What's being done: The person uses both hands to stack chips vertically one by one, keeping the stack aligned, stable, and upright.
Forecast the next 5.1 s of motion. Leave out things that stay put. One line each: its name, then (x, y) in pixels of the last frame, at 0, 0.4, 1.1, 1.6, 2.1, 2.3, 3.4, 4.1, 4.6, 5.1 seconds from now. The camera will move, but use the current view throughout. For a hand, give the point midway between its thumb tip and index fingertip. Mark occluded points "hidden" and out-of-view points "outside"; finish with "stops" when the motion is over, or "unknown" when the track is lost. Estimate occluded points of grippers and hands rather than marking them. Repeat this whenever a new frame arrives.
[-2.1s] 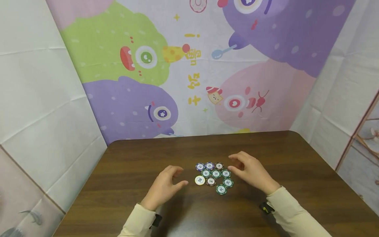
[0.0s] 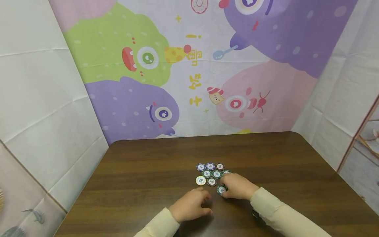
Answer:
green poker chip: (222, 190) (221, 193) (215, 202) (211, 207) (208, 209) stops
left hand: (208, 202) (208, 200) (206, 199) (203, 204) stops
right hand: (220, 188) (220, 190) (215, 198) (210, 203) (207, 206) (206, 206) (216, 183) (226, 176) (227, 180) (226, 182)

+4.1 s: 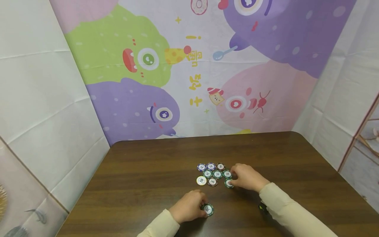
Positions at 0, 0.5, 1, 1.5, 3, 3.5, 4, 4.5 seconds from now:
green poker chip: (229, 184) (230, 184) (229, 184) (229, 184) (224, 188) (217, 198) (213, 206) (211, 209)
right hand: (226, 176) (227, 180) (227, 182) (227, 182) (222, 184) (215, 194) (212, 202) (210, 205)

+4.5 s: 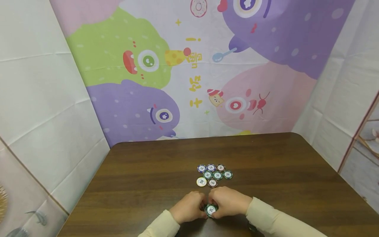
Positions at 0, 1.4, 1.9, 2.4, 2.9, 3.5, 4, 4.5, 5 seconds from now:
right hand: (210, 206) (207, 204) (213, 186) (220, 173) (222, 172) (224, 175) stops

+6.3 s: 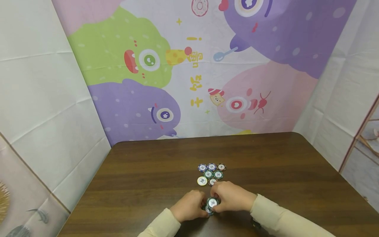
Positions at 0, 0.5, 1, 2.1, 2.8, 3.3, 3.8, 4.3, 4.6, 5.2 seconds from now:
right hand: (211, 199) (209, 204) (208, 204) (208, 205) (211, 189) (213, 182) stops

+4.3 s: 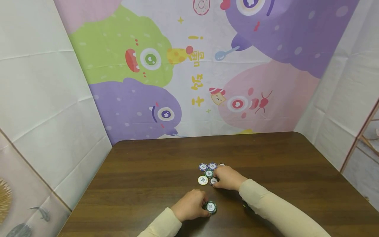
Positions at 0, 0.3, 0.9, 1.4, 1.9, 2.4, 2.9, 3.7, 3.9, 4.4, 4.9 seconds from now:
dark brown poker chip: (214, 182) (214, 182) (214, 183) (216, 184) (215, 189) (215, 199) (213, 205) stops
right hand: (212, 181) (211, 181) (213, 181) (213, 181) (213, 187) (213, 196) (211, 202) (209, 202) (209, 203) (209, 203) (206, 191)

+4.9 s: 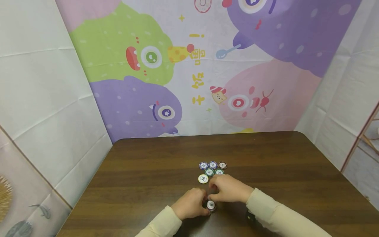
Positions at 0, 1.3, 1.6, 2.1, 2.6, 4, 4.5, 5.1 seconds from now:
pale yellow poker chip: (203, 178) (203, 179) (203, 179) (204, 180) (208, 182) (214, 202) (211, 204) (211, 204)
right hand: (207, 190) (202, 178) (203, 178) (205, 178) (207, 181) (212, 199) (210, 201) (209, 201)

